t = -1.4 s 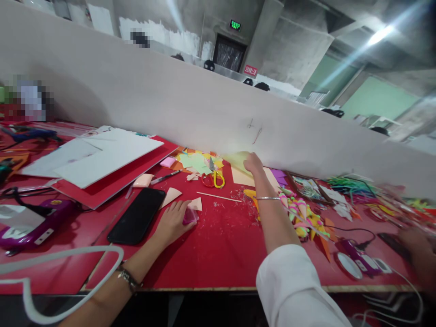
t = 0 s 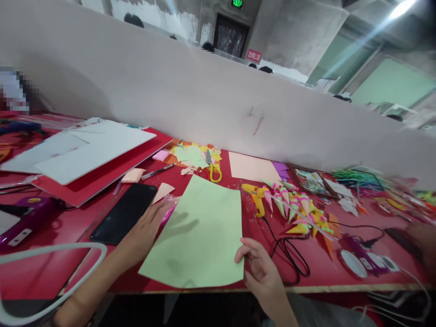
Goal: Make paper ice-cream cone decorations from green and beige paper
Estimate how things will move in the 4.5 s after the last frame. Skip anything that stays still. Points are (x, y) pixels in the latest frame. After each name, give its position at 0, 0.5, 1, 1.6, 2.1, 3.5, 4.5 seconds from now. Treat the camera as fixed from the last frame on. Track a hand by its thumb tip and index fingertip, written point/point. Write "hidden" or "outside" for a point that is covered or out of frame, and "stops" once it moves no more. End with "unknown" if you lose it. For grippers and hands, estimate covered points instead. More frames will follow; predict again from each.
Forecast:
light green paper sheet: (199, 234) (203, 241) (212, 255) (222, 245) (225, 243) (224, 242) (222, 240)
left hand: (167, 230)/(177, 205) (173, 271)/(192, 263) (179, 282)/(189, 272) (199, 263)/(208, 240) (214, 264)/(219, 242) unknown
right hand: (244, 268)/(243, 244) (243, 270)/(241, 243) (252, 258)/(245, 254) (247, 244)/(250, 251) (250, 242)/(253, 248) (254, 242)/(256, 251) (257, 243)/(259, 250)

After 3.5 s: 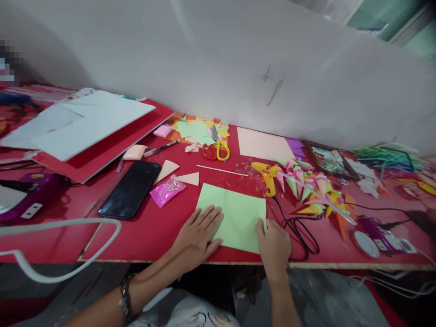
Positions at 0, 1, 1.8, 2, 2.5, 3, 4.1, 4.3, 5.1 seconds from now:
right hand: (262, 220)/(263, 229) (266, 221)/(267, 228) (265, 219)/(266, 224) (266, 219)/(267, 224) (266, 217)/(268, 224) (265, 218)/(267, 224) (266, 218)/(267, 224) (267, 219)/(268, 224) (210, 266)/(206, 242)

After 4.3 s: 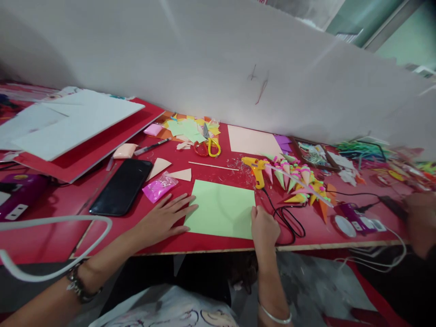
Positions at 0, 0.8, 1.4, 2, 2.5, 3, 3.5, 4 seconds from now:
light green paper sheet: (221, 210) (224, 210) (222, 209) (225, 216) (221, 215) (208, 226) (193, 221) (212, 229)
left hand: (188, 229)/(198, 207) (187, 229)/(198, 205) (186, 228)/(197, 205) (195, 251)/(202, 219) (200, 228)/(204, 225) (197, 210)/(199, 208) (167, 196)/(170, 193) (196, 192)/(197, 194)
right hand: (257, 209)/(258, 214) (204, 254)/(199, 233) (257, 251)/(251, 242) (215, 256)/(210, 235) (239, 226)/(231, 225) (231, 201)/(225, 203) (260, 181)/(254, 181) (207, 195)/(211, 199)

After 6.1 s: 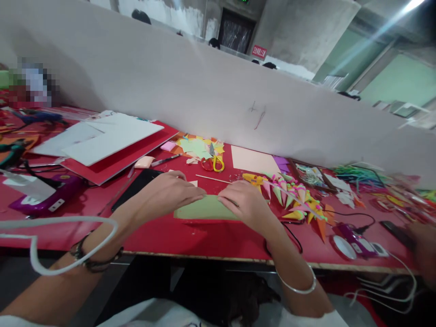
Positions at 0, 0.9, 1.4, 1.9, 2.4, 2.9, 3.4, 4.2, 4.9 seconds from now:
light green paper sheet: (208, 208) (219, 215) (217, 217) (208, 212) (205, 227) (200, 229) (200, 229) (200, 219) (190, 220)
left hand: (196, 195)/(199, 195) (176, 168)/(175, 179) (174, 164)/(171, 171) unknown
right hand: (223, 199)/(219, 199) (242, 188)/(243, 197) (243, 193)/(243, 201) (224, 200)/(232, 192) (189, 229)/(200, 212) (198, 216)/(198, 211) (210, 205)/(206, 206) (252, 203)/(254, 216) (247, 201)/(251, 215)

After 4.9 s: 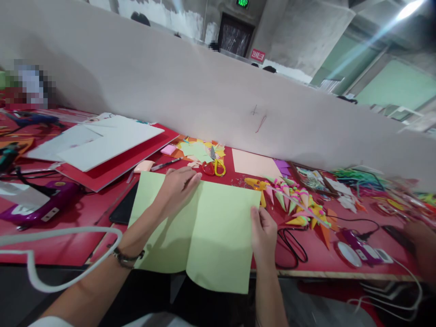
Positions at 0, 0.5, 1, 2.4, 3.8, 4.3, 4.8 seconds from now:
light green paper sheet: (194, 232) (192, 234) (197, 232) (168, 210) hidden (167, 222) (158, 227)
light green paper half sheet: hidden hidden hidden (232, 211) (216, 200) (227, 147) (225, 157)
right hand: (253, 209)/(257, 224) (248, 213)/(251, 228) (254, 214)/(253, 227) (259, 214)/(257, 209) (234, 202)/(228, 203) (226, 147)/(220, 141) (228, 164)/(225, 162)

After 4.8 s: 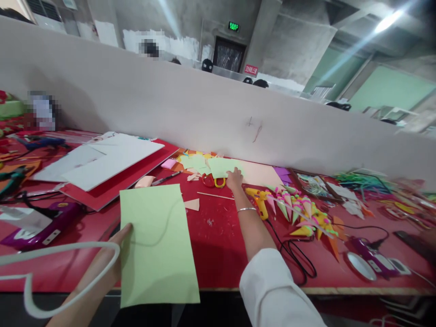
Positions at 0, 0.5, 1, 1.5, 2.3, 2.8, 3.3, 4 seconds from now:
light green paper sheet: (158, 245) (198, 231) (198, 285) (204, 249) (201, 247) (201, 246) (200, 246) (203, 244)
left hand: (135, 225)/(141, 230) (176, 219)/(183, 220) (178, 290)/(196, 279) (181, 262)/(175, 268) (178, 253)/(171, 263) (177, 250)/(170, 262) (176, 251)/(171, 261) (204, 265)/(208, 238)
right hand: (228, 175)/(224, 174) (230, 236)/(221, 230) (231, 275)/(218, 270) (222, 261)/(219, 264) (222, 250)/(225, 265) (222, 250)/(224, 263) (224, 249)/(225, 261) (225, 248)/(224, 258)

